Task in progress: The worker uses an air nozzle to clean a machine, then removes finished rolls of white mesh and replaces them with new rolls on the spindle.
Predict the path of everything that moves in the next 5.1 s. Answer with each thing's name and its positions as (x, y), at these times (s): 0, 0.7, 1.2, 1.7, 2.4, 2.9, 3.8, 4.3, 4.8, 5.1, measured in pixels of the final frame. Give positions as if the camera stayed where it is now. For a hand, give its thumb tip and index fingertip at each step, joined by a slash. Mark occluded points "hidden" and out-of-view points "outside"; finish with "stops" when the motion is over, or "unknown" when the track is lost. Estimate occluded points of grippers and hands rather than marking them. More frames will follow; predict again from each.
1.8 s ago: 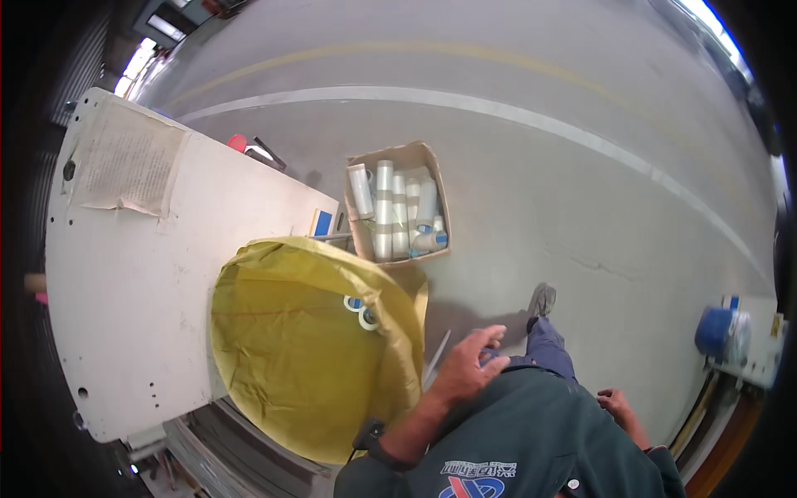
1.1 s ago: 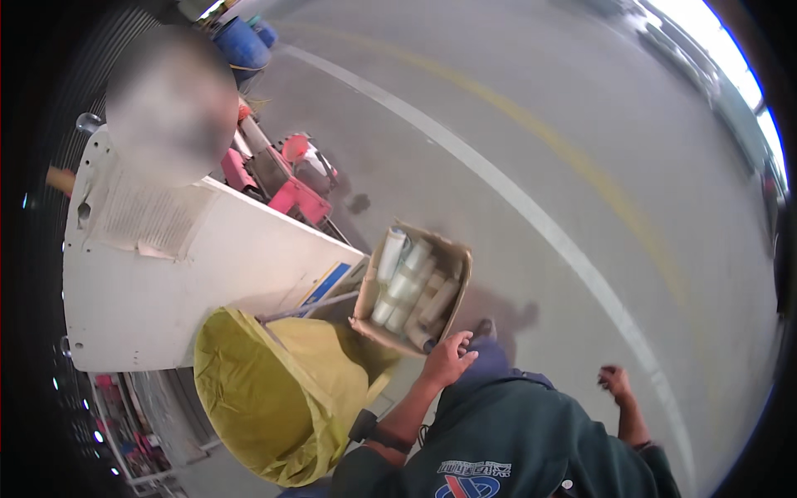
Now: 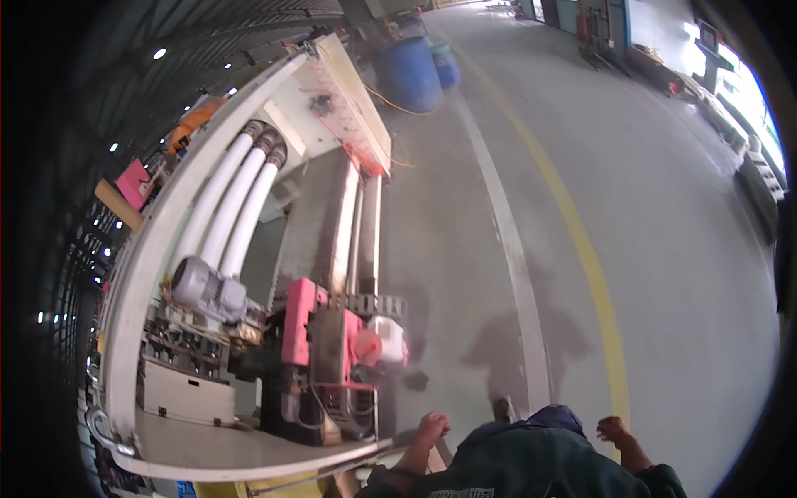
metal air blow gun on orange coiled hose: hidden (310, 49) (310, 49) (310, 49) (309, 47) (320, 52) (351, 117) (347, 165) (344, 211) (342, 255)
left hand: (446, 419)/(445, 417) (445, 326)/(443, 325) (389, 214)/(388, 214) (404, 202)/(402, 206) (357, 183)/(358, 187) (391, 169)/(389, 176) (346, 115)/(347, 120) (342, 171)/(340, 170) (341, 239)/(342, 235) (357, 305)/(358, 309)
right hand: (600, 426)/(599, 424) (556, 218)/(556, 219) (499, 174)/(501, 177) (399, 92)/(401, 92) (311, 51)/(315, 50) (322, 55)/(319, 55) (362, 122)/(357, 129) (354, 160)/(353, 169) (353, 204)/(352, 213) (352, 251)/(353, 260)

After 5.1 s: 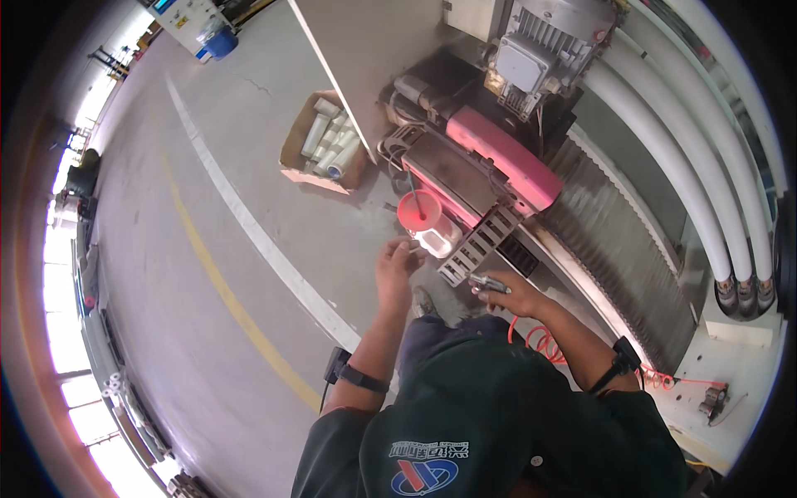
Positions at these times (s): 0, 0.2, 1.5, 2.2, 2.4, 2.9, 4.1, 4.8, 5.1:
metal air blow gun on orange coiled hose: (489, 284) (471, 260) (431, 239) (462, 254) (484, 278) (511, 284) (506, 294) (488, 303) (492, 299)
thin blue tube: (413, 193) (413, 193) (368, 190) (398, 171) (454, 160) (514, 244) (443, 220) (419, 221) (430, 216)
left hand: (406, 244)/(410, 241) (392, 231)/(390, 224) (367, 163)/(369, 158) (383, 158)/(386, 153) (423, 168)/(425, 159) (506, 246)/(511, 240) (472, 276)/(482, 272) (459, 290)/(464, 285) (460, 286)/(462, 283)
right hand: (480, 300)/(477, 289) (464, 269)/(459, 256) (426, 244)/(432, 239) (458, 262)/(464, 257) (475, 281)/(483, 276) (501, 287)/(507, 278) (497, 311)/(495, 290) (481, 320)/(484, 304) (481, 316)/(485, 300)

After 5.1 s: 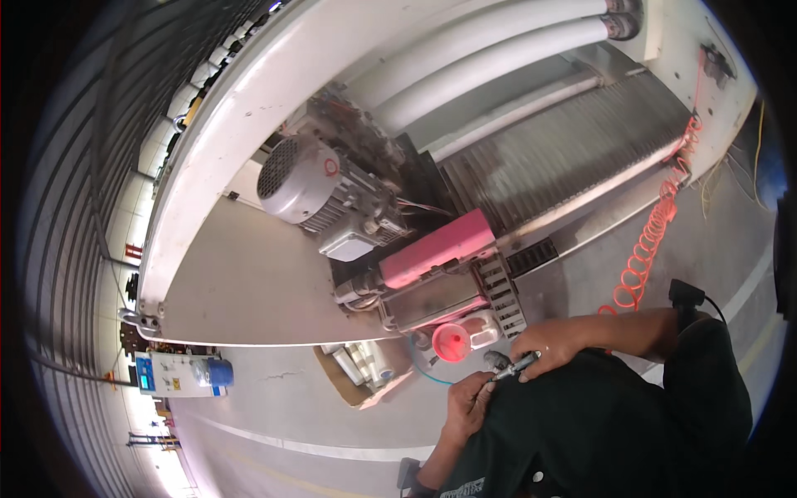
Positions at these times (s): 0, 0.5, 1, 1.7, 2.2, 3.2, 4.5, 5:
metal air blow gun on orange coiled hose: (518, 365) (518, 362) (518, 365) (518, 363) (518, 364) (518, 370) (462, 389) (453, 383)
thin blue tube: (432, 377) (440, 373) (440, 370) (442, 366) (440, 366) (442, 369) (373, 388) (358, 398)
left hand: (494, 383)/(495, 378) (497, 380)/(497, 374) (497, 378)/(497, 373) (500, 376)/(499, 374) (499, 378)/(499, 376) (500, 384)/(500, 382) (505, 385)/(505, 371) (429, 387)/(418, 371)
right hand: (525, 381)/(520, 365) (526, 379)/(520, 362) (527, 382)/(524, 365) (528, 378)/(525, 364) (529, 378)/(525, 363) (532, 384)/(527, 370) (471, 398)/(462, 395) (459, 395)/(452, 393)

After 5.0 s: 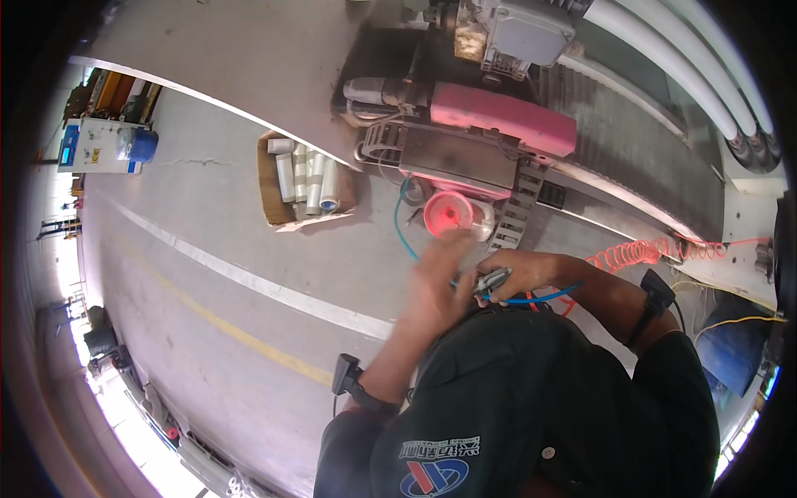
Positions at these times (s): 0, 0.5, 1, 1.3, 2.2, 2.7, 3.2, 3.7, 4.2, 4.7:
metal air blow gun on orange coiled hose: (491, 281) (522, 244) (589, 274) (586, 293) (570, 298) (574, 306) (594, 315) (664, 356) (725, 332) (753, 332)
thin blue tube: (423, 264) (443, 257) (396, 233) (390, 228) (401, 222) (409, 192) (450, 204) hidden hidden hidden
left hand: (473, 275)/(476, 247) (422, 264)/(425, 257) (383, 237)/(380, 241) (381, 231)/(380, 234) (388, 205)/(378, 204) (416, 206)/(415, 208) (516, 284)/(520, 270) (650, 345)/(656, 338) (717, 327)/(715, 325) (751, 316)/(746, 322)
right hand: (495, 301)/(479, 293) (522, 259)/(517, 244) (583, 283)/(585, 281) (581, 300)/(583, 298) (566, 307)/(571, 298) (569, 311)/(574, 304) (586, 322)/(595, 304) (682, 373)/(708, 344) (721, 334)/(719, 329) (757, 326)/(758, 319)

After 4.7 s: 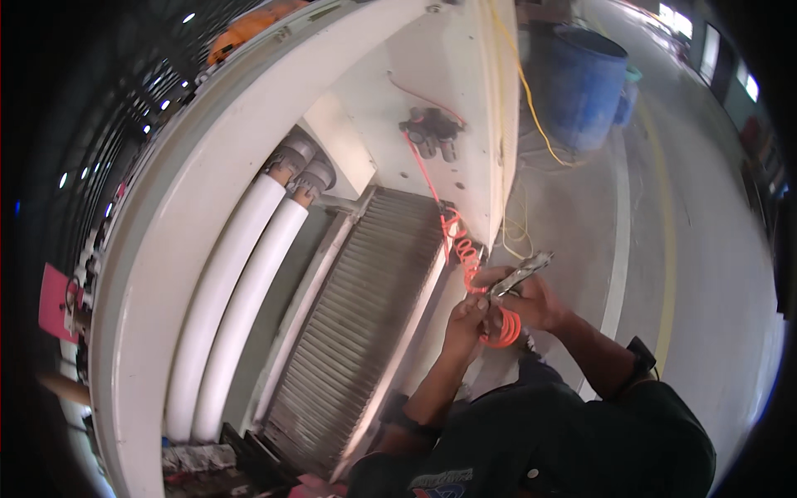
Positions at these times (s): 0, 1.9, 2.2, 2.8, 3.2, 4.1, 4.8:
left hand: (484, 299)/(500, 295) (550, 450)/(548, 453) (558, 460)/(556, 458) outside outside unknown
right hand: (498, 294)/(488, 282) (541, 304)/(532, 302) (487, 312)/(484, 312) (494, 435)/(490, 429) outside outside outside

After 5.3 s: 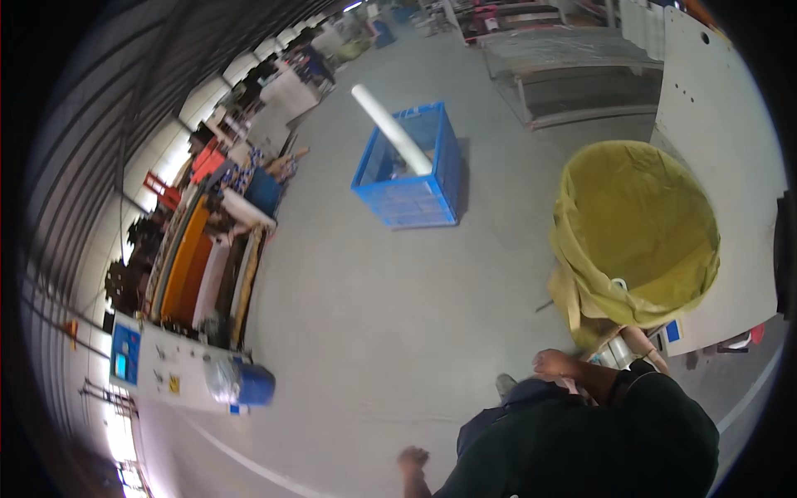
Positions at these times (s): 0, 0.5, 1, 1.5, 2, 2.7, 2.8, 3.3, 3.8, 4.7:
left hand: (412, 450)/(412, 447) (396, 323)/(400, 325) (422, 210)/(424, 212) (477, 151)/(478, 155) (546, 93)/(546, 96) (626, 80)/(627, 82) (649, 76)/(649, 78) (721, 68)/(726, 70) unknown
right hand: (537, 374)/(535, 368) (513, 279)/(516, 278) (520, 185)/(525, 188) (554, 159)/(559, 169) (595, 146)/(597, 152) (706, 72)/(713, 64) (714, 75)/(721, 69) (718, 81)/(727, 79) (705, 65)/(709, 66) (693, 72)/(696, 68)

